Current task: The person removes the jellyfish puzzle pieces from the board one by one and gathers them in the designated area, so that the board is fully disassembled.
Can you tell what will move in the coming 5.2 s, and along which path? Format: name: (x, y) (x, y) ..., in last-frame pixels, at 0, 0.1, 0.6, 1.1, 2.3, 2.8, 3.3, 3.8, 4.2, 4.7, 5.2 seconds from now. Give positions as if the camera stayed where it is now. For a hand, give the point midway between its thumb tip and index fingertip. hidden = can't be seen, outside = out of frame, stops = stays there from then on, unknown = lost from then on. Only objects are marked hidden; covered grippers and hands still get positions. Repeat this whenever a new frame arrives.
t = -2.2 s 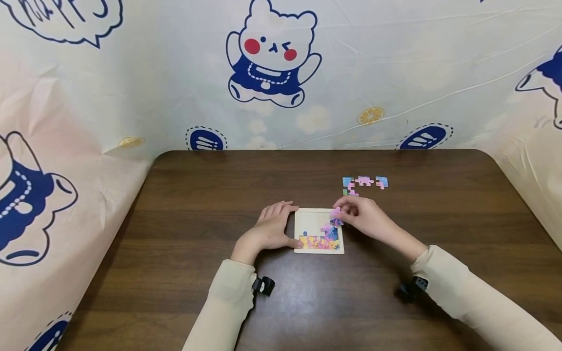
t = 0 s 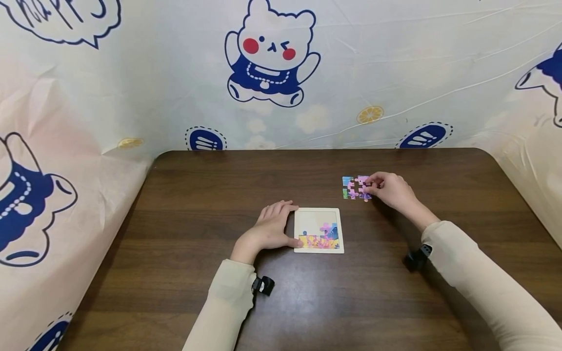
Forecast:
pink and blue puzzle piece: (330, 230) (330, 230) (330, 230) (330, 230) (330, 229) (331, 228) (331, 228) (333, 225) (342, 218) (361, 211) (371, 205)
right hand: (359, 187) (358, 188) (345, 199) (333, 212) (319, 231) (320, 230) (320, 229) (322, 226) (332, 220) (351, 212) (361, 206)

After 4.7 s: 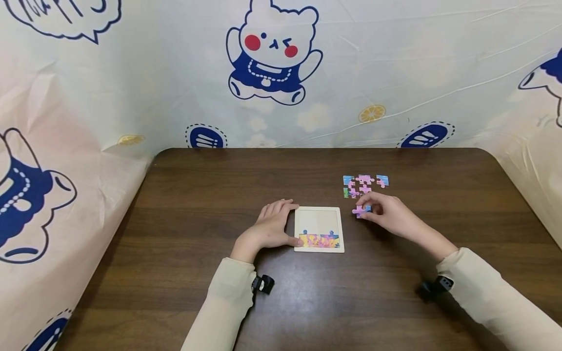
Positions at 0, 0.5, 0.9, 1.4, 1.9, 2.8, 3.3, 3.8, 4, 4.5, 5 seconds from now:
pink and blue puzzle piece: (362, 211) (372, 205) (378, 198) (384, 192) stops
right hand: (352, 211) (362, 205) (368, 196) (373, 190) (376, 191) (374, 192) (371, 190) (343, 204) (332, 211) (312, 225) (303, 236)

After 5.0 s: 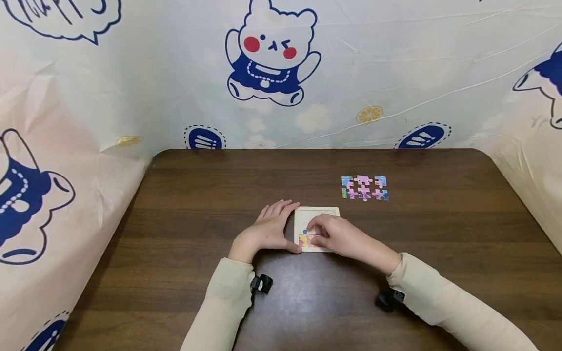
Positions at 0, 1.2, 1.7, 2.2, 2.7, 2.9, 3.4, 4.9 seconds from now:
yellow corner puzzle piece: (305, 239) (305, 239) (307, 238) (316, 230) (341, 213) (348, 207) (351, 207) hidden
right hand: (302, 236) (299, 236) (302, 233) (312, 224) (337, 206) (343, 200) (346, 199) (334, 208)

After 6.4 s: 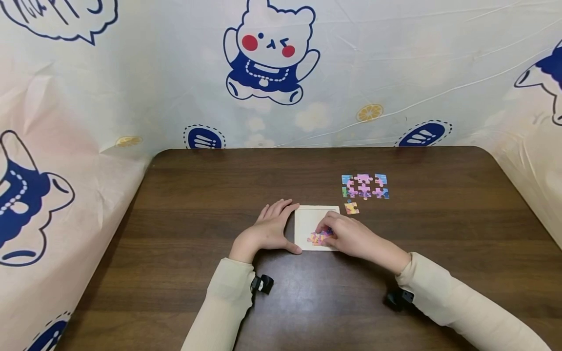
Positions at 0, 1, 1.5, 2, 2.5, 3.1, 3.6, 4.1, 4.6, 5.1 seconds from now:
pink and orange puzzle piece: (317, 239) (318, 238) (319, 239) (333, 230) (355, 215) (368, 207) stops
right hand: (313, 239) (314, 238) (313, 239) (330, 226) (350, 213) (365, 205) (366, 204) (363, 204) (343, 215) (327, 229)

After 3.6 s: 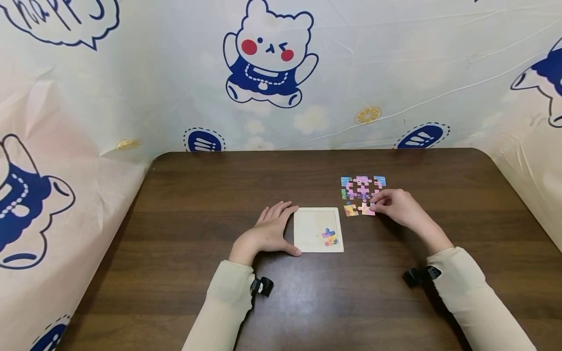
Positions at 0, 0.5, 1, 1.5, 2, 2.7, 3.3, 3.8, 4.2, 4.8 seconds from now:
blue, purple and orange corner puzzle piece: (330, 237) (330, 237) (330, 237) (330, 237) (330, 238) (331, 238) (331, 238) (338, 229) (355, 218) hidden
right hand: (365, 206) (362, 206) (342, 216) (326, 231) (321, 239) (321, 240) (323, 235) (331, 226) (350, 213) unknown

